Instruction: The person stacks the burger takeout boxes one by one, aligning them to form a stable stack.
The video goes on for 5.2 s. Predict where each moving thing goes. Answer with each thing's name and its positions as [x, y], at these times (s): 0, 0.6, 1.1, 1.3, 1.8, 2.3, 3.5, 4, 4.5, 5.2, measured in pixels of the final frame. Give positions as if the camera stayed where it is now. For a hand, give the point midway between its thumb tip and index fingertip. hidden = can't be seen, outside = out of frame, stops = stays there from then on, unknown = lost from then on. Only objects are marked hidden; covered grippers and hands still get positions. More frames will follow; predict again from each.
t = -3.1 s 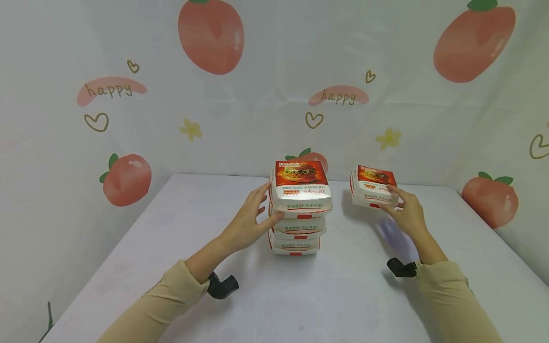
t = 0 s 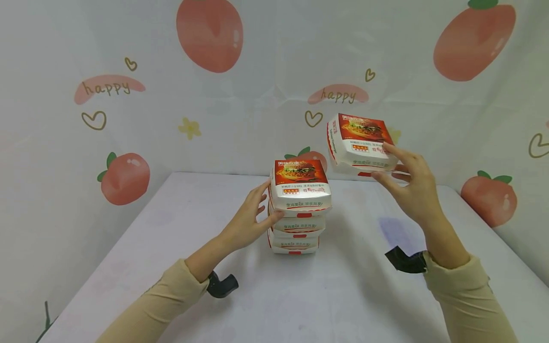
red and white burger takeout box: [361, 145] [346, 143] [334, 148] [327, 149] [315, 152] [306, 157] stops
right hand: [378, 159] [366, 159] [353, 161] [347, 162] [334, 166] [325, 170] [321, 171] stops

